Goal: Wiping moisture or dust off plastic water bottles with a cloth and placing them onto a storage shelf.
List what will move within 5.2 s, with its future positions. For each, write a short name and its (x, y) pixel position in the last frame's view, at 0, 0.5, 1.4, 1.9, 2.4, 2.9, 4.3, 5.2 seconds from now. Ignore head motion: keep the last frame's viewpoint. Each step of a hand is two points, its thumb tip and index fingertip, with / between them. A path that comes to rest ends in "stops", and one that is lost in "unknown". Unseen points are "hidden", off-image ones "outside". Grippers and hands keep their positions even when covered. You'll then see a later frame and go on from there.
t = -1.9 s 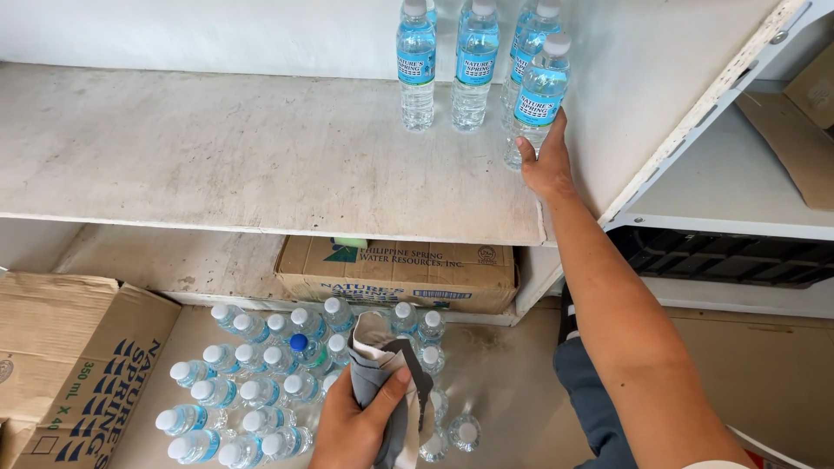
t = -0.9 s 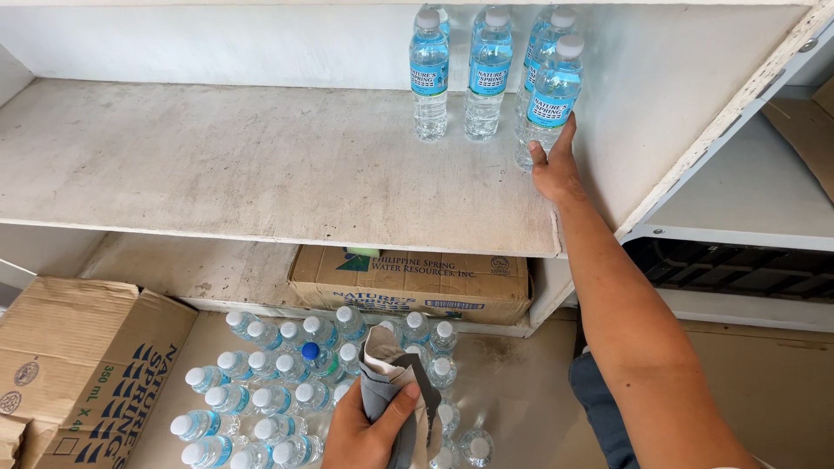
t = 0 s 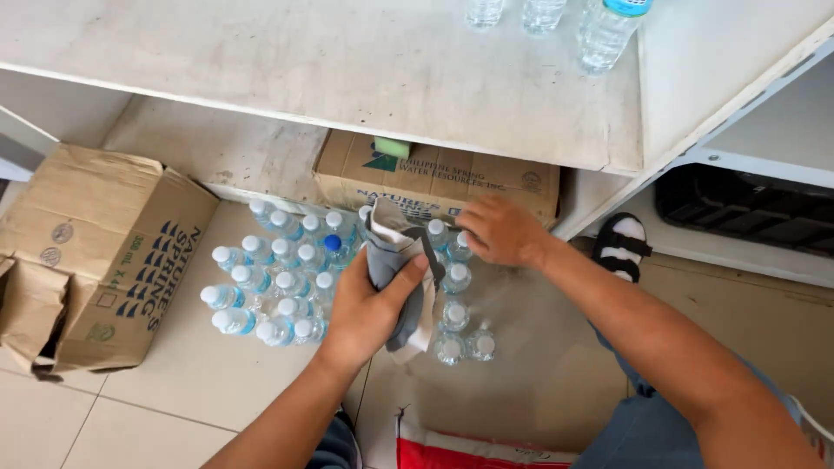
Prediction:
gray and white cloth: (397, 267) (397, 269) (439, 306) (439, 277) (367, 207) (378, 203) (391, 208) (374, 206)
clear water bottle with blue label: (456, 279) (455, 281) (481, 295) (456, 226) (440, 254) (455, 253) (469, 295) (460, 279)
left hand: (431, 263)/(409, 273) (429, 262)/(406, 268) (479, 357)/(460, 285) (503, 255)/(460, 234) (409, 194)/(382, 195) (422, 201)/(398, 201) (429, 216)/(431, 200) (411, 193)/(386, 193)
right hand: (463, 231)/(467, 224) (471, 287)/(455, 269) (500, 238)/(490, 225) (476, 227)/(453, 209) (457, 315)/(454, 236) (464, 313)/(466, 257) (504, 336)/(459, 332) (454, 339)/(449, 292)

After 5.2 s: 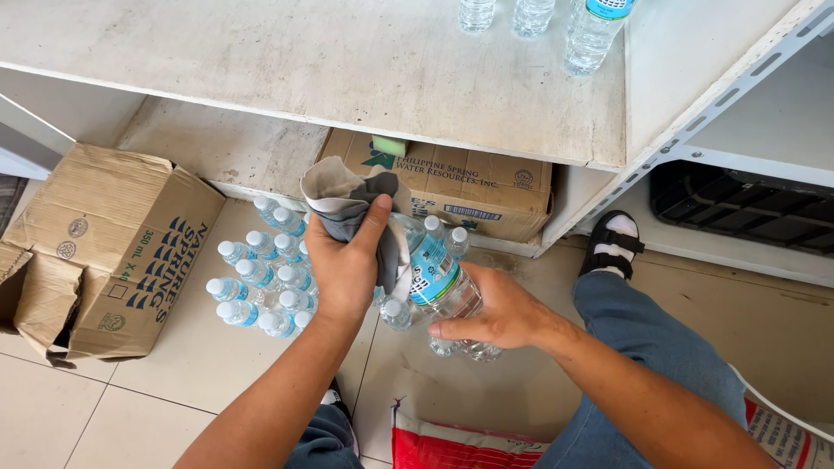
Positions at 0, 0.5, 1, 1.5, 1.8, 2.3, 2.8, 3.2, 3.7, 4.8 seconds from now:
gray and white cloth: (357, 211) (401, 234) (515, 296) (418, 240) (376, 224) (366, 221) (459, 278) (469, 285) (434, 308) (478, 293)
clear water bottle with blue label: (439, 280) (451, 247) (552, 176) (450, 249) (440, 268) (437, 270) (475, 210) (550, 180) (461, 247) (507, 215)
left hand: (391, 199)/(368, 199) (436, 239)/(416, 201) (533, 332)/(487, 228) (420, 206)/(393, 196) (389, 189)/(378, 198) (371, 185)/(360, 195) (480, 239)/(473, 251) (483, 243)/(485, 261) (421, 217)/(444, 240) (522, 276)/(493, 262)
right hand: (435, 338)/(432, 294) (445, 299)/(435, 273) (557, 194)/(516, 187) (444, 289)/(430, 262) (437, 301)/(439, 278) (452, 265)/(434, 276) (496, 210)/(470, 230) (517, 199)/(530, 176) (434, 292)/(468, 218) (534, 210)/(484, 202)

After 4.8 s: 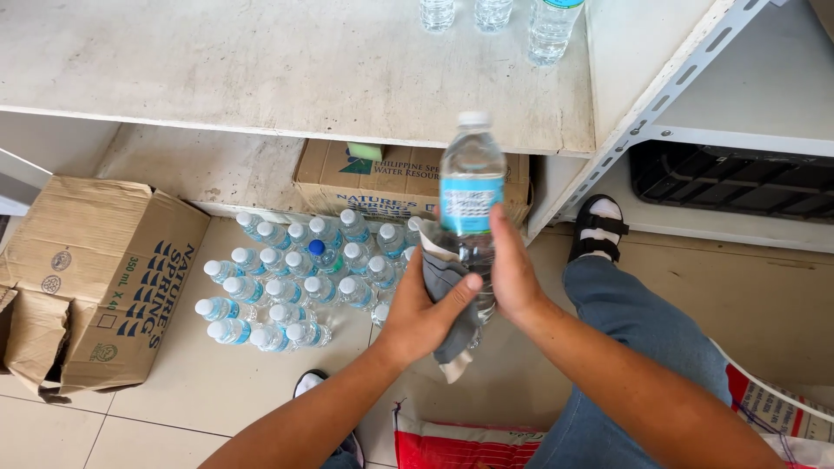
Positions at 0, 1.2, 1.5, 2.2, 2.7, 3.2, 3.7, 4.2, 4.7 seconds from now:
gray and white cloth: (450, 293) (449, 288) (452, 299) (354, 235) (376, 241) (454, 297) (387, 270) (346, 246) (443, 264)
clear water bottle with blue label: (472, 212) (469, 217) (475, 209) (422, 291) (433, 267) (479, 199) (419, 258) (426, 293) (463, 214)
left hand: (490, 273)/(464, 260) (491, 277)/(445, 234) (492, 279)/(465, 267) (377, 206)/(356, 225) (406, 222)/(375, 208) (488, 279)/(458, 258) (422, 234)/(386, 239) (365, 203)/(354, 230) (489, 291)/(424, 209)
right hand: (496, 206)/(450, 201) (508, 187)/(468, 196) (518, 187)/(476, 198) (426, 257)/(396, 274) (440, 240)/(412, 269) (521, 170)/(477, 180) (443, 228)/(400, 259) (440, 267)/(410, 294) (499, 200)/(442, 193)

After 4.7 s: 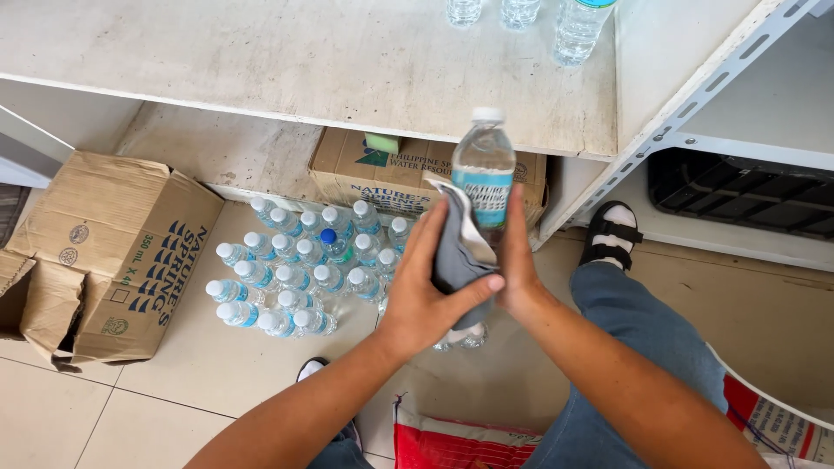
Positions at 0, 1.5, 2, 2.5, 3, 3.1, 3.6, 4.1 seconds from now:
gray and white cloth: (460, 254) (361, 215) (382, 212) (457, 272) (448, 281) (448, 279) (435, 277) (385, 236)
clear water bottle with blue label: (483, 206) (437, 267) (444, 254) (501, 166) (531, 164) (538, 162) (452, 233) (455, 271)
left hand: (505, 284)/(445, 198) (382, 182)/(366, 198) (409, 211)/(381, 183) (503, 273)/(462, 219) (488, 262)/(464, 249) (477, 248)/(459, 250) (447, 229)/(444, 245) (395, 205)/(387, 207)
right hand: (521, 194)/(462, 184) (455, 260)/(425, 275) (447, 249)/(433, 271) (549, 174)/(485, 167) (554, 185)/(491, 169) (562, 175)/(496, 170) (476, 215)/(440, 242) (468, 258)/(446, 272)

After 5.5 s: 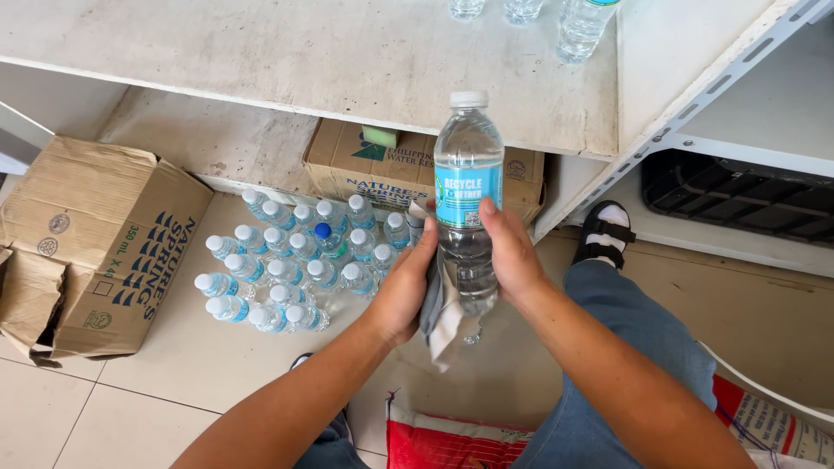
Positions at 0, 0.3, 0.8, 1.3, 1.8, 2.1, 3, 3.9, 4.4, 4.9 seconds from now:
gray and white cloth: (434, 289) (420, 261) (376, 217) (376, 213) (447, 280) (428, 274) (374, 225) (411, 249) (447, 264) (453, 281)
clear water bottle with blue label: (469, 205) (447, 229) (446, 272) (443, 259) (451, 177) (443, 198) (422, 237) (424, 214) (470, 226) (524, 191)
left hand: (444, 206)/(467, 232) (429, 226)/(436, 217) (397, 206)/(392, 197) (403, 192)/(378, 191) (482, 258)/(443, 216) (461, 237)/(442, 235) (405, 182)/(375, 195) (421, 214)/(409, 227) (491, 264)/(448, 213) (454, 228)/(457, 249)
right hand: (489, 197)/(442, 208) (469, 212)/(433, 224) (460, 252)/(429, 272) (447, 258)/(435, 276) (487, 174)/(450, 198) (483, 196)/(453, 194) (456, 285)/(427, 261) (456, 216)/(444, 226) (505, 185)/(470, 193) (586, 176)/(548, 151)

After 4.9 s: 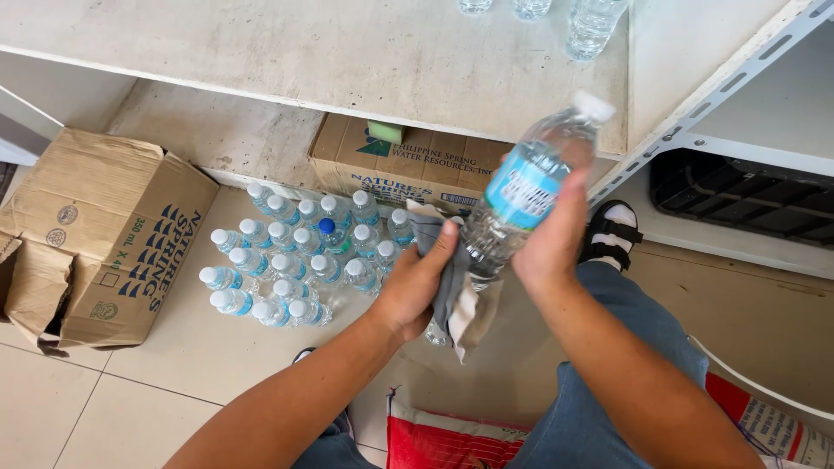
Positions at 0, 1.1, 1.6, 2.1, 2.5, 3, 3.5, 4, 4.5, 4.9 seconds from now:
gray and white cloth: (453, 276) (422, 256) (410, 233) (436, 254) (445, 324) (426, 330) (426, 322) (424, 308) (428, 307) (430, 309)
clear water bottle with blue label: (526, 186) (451, 251) (460, 293) (489, 195) (541, 121) (548, 77) (550, 49) outside outside outside
left hand: (455, 223)/(458, 245) (450, 227)/(429, 202) (424, 204)/(423, 205) (478, 234)/(450, 216) (501, 309)/(484, 290) (475, 323)/(457, 293) (471, 308)/(451, 287) (455, 307)/(441, 287) (458, 308)/(441, 294) (461, 313)/(442, 301)
right hand: (590, 171)/(552, 146) (472, 238)/(428, 238) (455, 278)/(440, 301) (463, 189)/(466, 193) (518, 124)/(533, 122) (515, 102)/(569, 60) (518, 98)/(566, 49) (525, 66)/(564, 19) (519, 51)/(562, 14) (512, 48)/(560, 13)

